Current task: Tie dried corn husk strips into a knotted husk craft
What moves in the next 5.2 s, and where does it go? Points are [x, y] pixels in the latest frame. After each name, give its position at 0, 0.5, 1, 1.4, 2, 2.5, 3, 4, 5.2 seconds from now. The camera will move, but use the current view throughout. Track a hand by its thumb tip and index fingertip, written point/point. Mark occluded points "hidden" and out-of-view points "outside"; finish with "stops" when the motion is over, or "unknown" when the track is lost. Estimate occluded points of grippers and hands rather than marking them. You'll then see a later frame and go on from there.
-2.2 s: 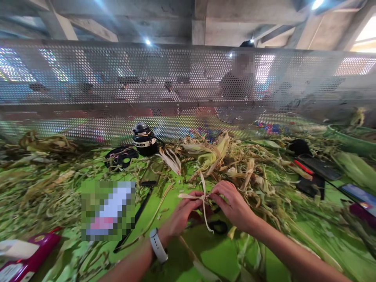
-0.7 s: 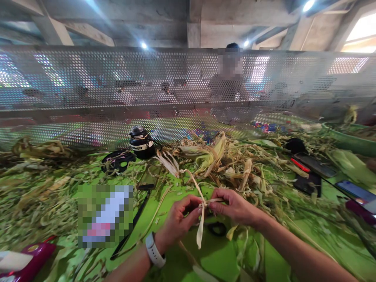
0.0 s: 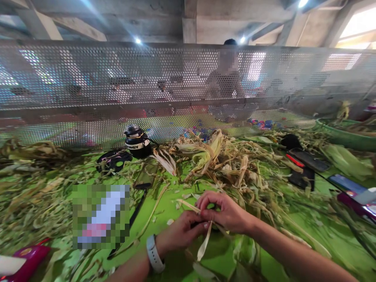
knotted corn husk strips: [206, 216] [201, 202] [200, 199] [201, 201] [201, 203] [202, 203] [203, 204] [198, 201] [197, 195]
left hand: [213, 223]/[211, 238] [202, 207]/[205, 204] [201, 203]/[204, 200] [200, 205]/[205, 200] [200, 207]/[201, 199] [200, 209]/[202, 198] [196, 204]/[202, 197] [198, 197]/[199, 202] [198, 198]/[198, 193]
right hand: [201, 212]/[204, 215] [209, 188]/[218, 199] [200, 217]/[209, 226] [209, 203]/[210, 204] [207, 205]/[212, 213] [208, 196]/[215, 202] [205, 196]/[212, 202] [225, 171]/[225, 171] [203, 214]/[195, 214]

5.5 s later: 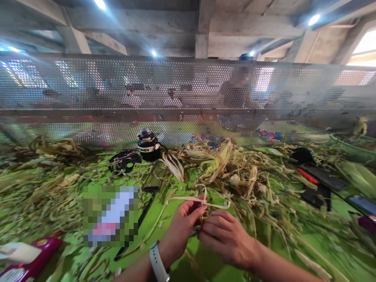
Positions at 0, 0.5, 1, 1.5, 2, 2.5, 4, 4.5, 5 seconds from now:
knotted corn husk strips: [204, 203] [208, 205] [202, 200] [207, 208] [210, 205] [198, 198] [205, 205] [207, 203] [208, 209]
left hand: [208, 207]/[207, 201] [212, 210]/[212, 204] [205, 203]/[203, 200] [208, 215]/[210, 209] [215, 212]/[211, 204] [198, 198]/[196, 190] [208, 206]/[205, 204] [208, 204]/[204, 202] [211, 215]/[212, 210]
right hand: [207, 239]/[197, 236] [214, 205]/[213, 208] [211, 213]/[209, 215] [212, 205]/[214, 213] [214, 203]/[214, 211] [208, 213]/[206, 216] [213, 211]/[209, 207] [212, 206]/[210, 202] [209, 210]/[208, 200]

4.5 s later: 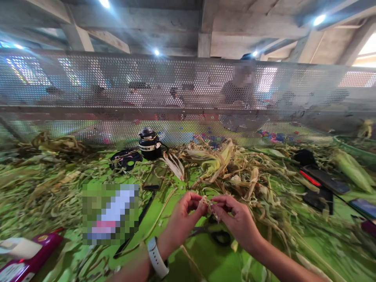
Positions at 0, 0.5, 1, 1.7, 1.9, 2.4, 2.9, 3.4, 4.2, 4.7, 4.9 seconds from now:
knotted corn husk strips: [207, 204] [209, 210] [212, 215] [212, 217] [210, 213] [204, 206] [206, 204] [204, 199] stops
left hand: [209, 205]/[204, 203] [212, 216]/[212, 211] [218, 228]/[221, 228] [221, 226]/[224, 228] [220, 222]/[222, 222] [212, 211]/[211, 208] [210, 206]/[209, 210] [208, 205]/[207, 200] [207, 204]/[207, 199] [209, 203]/[210, 200] [208, 201]/[210, 198]
right hand: [213, 206]/[210, 202] [209, 211]/[208, 200] [211, 206]/[208, 208] [221, 208]/[213, 200] [218, 214]/[212, 212] [214, 207]/[217, 217] [220, 199]/[224, 204] [204, 215]/[206, 227] [204, 217]/[200, 222] [204, 220]/[206, 230] [203, 225]/[206, 234]

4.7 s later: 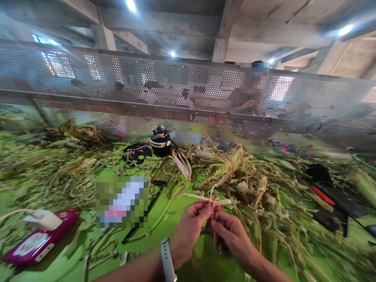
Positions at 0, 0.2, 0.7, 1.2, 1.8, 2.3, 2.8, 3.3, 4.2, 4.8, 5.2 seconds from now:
knotted corn husk strips: [211, 201] [211, 201] [208, 202] [217, 222] [213, 216] [214, 217] [213, 210] [210, 200] [210, 206] [217, 210] [215, 208]
left hand: [217, 205]/[218, 202] [216, 202]/[217, 200] [215, 203]/[216, 201] [227, 233]/[225, 242] [218, 208]/[218, 219] [221, 215]/[221, 228] [217, 206]/[216, 211] [209, 197]/[212, 201] [216, 205]/[216, 204] [222, 212]/[218, 213] [215, 207]/[217, 210]
right hand: [210, 220]/[210, 231] [209, 225]/[211, 236] [208, 232]/[211, 243] [215, 214]/[209, 215] [221, 210]/[226, 228] [226, 197]/[231, 214] [216, 213]/[221, 226] [223, 209]/[224, 211] [212, 227]/[213, 237] [224, 203]/[221, 207] [223, 203]/[218, 206]

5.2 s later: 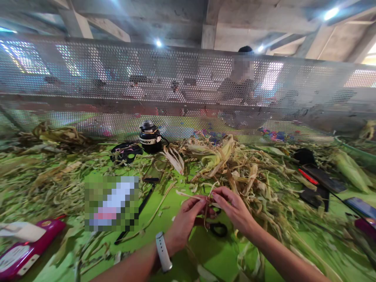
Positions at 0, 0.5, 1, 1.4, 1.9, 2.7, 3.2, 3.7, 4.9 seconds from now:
knotted corn husk strips: [207, 200] [208, 206] [199, 193] [202, 194] [205, 194] [205, 187] [197, 193] [204, 201] [209, 200]
left hand: [207, 199]/[209, 201] [214, 204]/[210, 210] [201, 190]/[201, 193] [205, 195]/[204, 191] [207, 218]/[204, 190] [203, 204]/[202, 181] [203, 194]/[202, 187] unknown
right hand: [214, 194]/[211, 197] [215, 194]/[215, 204] [218, 196]/[214, 192] [219, 205]/[209, 195] [205, 211]/[209, 221] [214, 200]/[212, 202] [211, 211]/[205, 207] [208, 209]/[207, 208] [211, 197]/[212, 206]

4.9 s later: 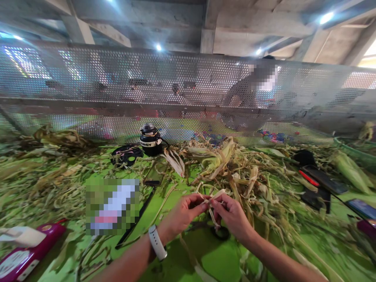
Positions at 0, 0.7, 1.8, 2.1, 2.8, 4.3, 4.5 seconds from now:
knotted corn husk strips: [210, 202] [205, 196] [209, 205] [210, 200] [206, 200] [211, 206] [208, 200]
left hand: [213, 206]/[215, 202] [206, 199]/[206, 200] [210, 211]/[212, 208] [211, 207]/[212, 203] [208, 200]/[209, 202] unknown
right hand: [212, 200]/[213, 209] [218, 207]/[212, 200] [212, 201]/[213, 207] [214, 200]/[213, 204] [209, 204]/[213, 213] [213, 200]/[214, 204] [217, 199]/[215, 192]

